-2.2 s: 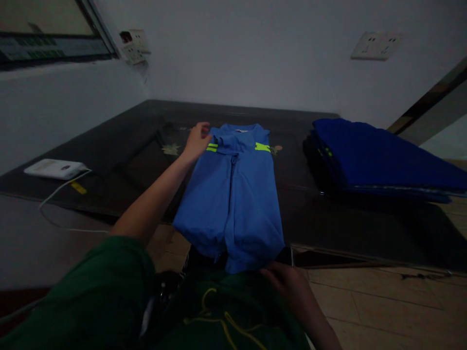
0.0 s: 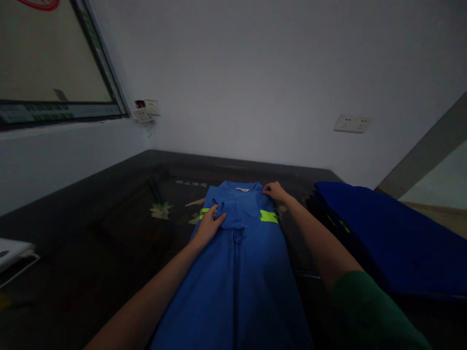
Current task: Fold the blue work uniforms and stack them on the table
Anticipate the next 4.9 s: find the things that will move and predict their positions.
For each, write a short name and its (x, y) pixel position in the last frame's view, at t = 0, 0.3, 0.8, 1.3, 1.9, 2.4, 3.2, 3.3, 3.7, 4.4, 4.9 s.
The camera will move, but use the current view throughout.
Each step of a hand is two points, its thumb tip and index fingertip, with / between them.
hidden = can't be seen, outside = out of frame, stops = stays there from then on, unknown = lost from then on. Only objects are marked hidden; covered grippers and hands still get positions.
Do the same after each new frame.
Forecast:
light blue work shirt with reflective stripes: (235, 262) (233, 265) (233, 269) (234, 273) (235, 275) (235, 275) (236, 279) (236, 289) (234, 290) (235, 295) (239, 310)
left hand: (227, 213)/(225, 208) (222, 209)/(217, 196) (225, 234)/(232, 222) (225, 232)/(235, 225) (232, 243)/(235, 240) (235, 247)/(237, 245) outside outside outside outside outside
right hand: (263, 192)/(262, 192) (258, 189)/(257, 190) (244, 206)/(239, 207) (244, 234)/(238, 235) (238, 231)/(235, 232) (238, 229)/(235, 231) (234, 232)/(239, 231) (234, 231)/(239, 229) (236, 227)/(241, 223) stops

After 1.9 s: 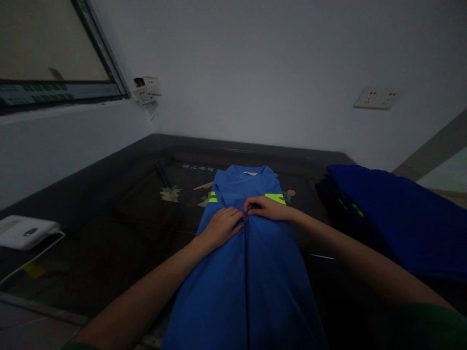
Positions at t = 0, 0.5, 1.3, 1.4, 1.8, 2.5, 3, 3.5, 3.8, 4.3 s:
light blue work shirt with reflective stripes: (245, 253) (246, 253) (246, 257) (246, 265) (245, 266) (246, 271) (250, 283) (245, 268) (248, 275) (247, 272)
left hand: (242, 224)/(245, 222) (246, 228)/(247, 226) outside outside outside outside outside outside outside outside
right hand: (248, 213)/(245, 214) (247, 211)/(245, 213) (243, 214)/(248, 213) (244, 213)/(248, 211) (246, 209)/(250, 206) stops

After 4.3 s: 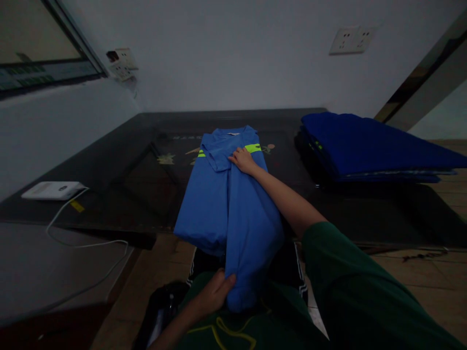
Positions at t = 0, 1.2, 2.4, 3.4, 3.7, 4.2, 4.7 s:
left hand: (237, 274)/(240, 280) (216, 258)/(216, 274) (228, 226)/(233, 228) (238, 269)/(242, 265) (240, 270)/(241, 264) (203, 258)/(197, 261) unknown
right hand: (229, 158)/(232, 159) (234, 160)/(233, 160) (265, 254)/(261, 249) (269, 261)/(266, 247) (263, 263)/(266, 243) (263, 261)/(263, 250) (263, 260)/(265, 250)

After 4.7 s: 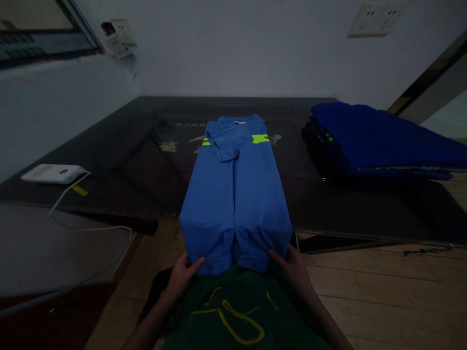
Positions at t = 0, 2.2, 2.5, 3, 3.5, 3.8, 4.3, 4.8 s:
light blue work shirt with reflective stripes: (235, 191) hidden (255, 168) (249, 177) stops

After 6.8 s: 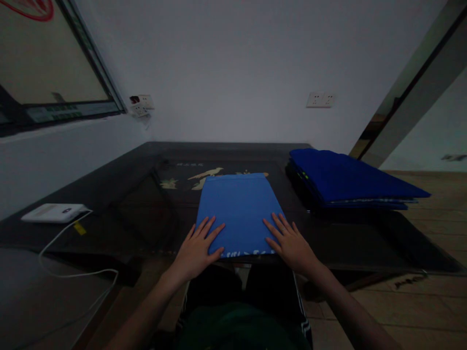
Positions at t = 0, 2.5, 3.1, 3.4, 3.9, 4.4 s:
light blue work shirt with reflective stripes: (239, 212) (238, 214) (341, 151) (344, 172) stops
left hand: (223, 249)/(225, 226) (215, 183)/(208, 172) (299, 121)/(285, 111) (309, 156)/(296, 148) (308, 164)/(307, 155) (351, 180)/(351, 173)
right hand: (266, 239)/(263, 220) (277, 214)/(280, 195) (391, 138)/(385, 124) (398, 169)/(391, 166) (404, 177)/(398, 177) (367, 175)/(364, 171)

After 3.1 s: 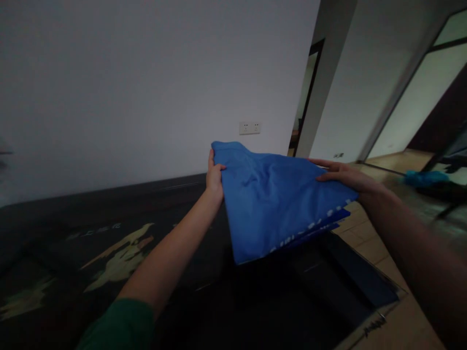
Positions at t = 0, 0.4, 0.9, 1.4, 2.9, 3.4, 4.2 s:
light blue work shirt with reflective stripes: (276, 196) (286, 203) stops
left hand: (226, 164)/(210, 151) (251, 190)/(237, 182) (252, 198)/(249, 187) (294, 216)/(291, 205) (167, 331)/(163, 346) (167, 332)/(166, 343) (169, 333)/(168, 342)
right hand: (313, 178)/(303, 161) (323, 193)/(318, 190) (330, 203)/(326, 200) (304, 202)/(300, 196) (172, 335)/(176, 334) (173, 335)/(176, 337) (174, 336)/(176, 338)

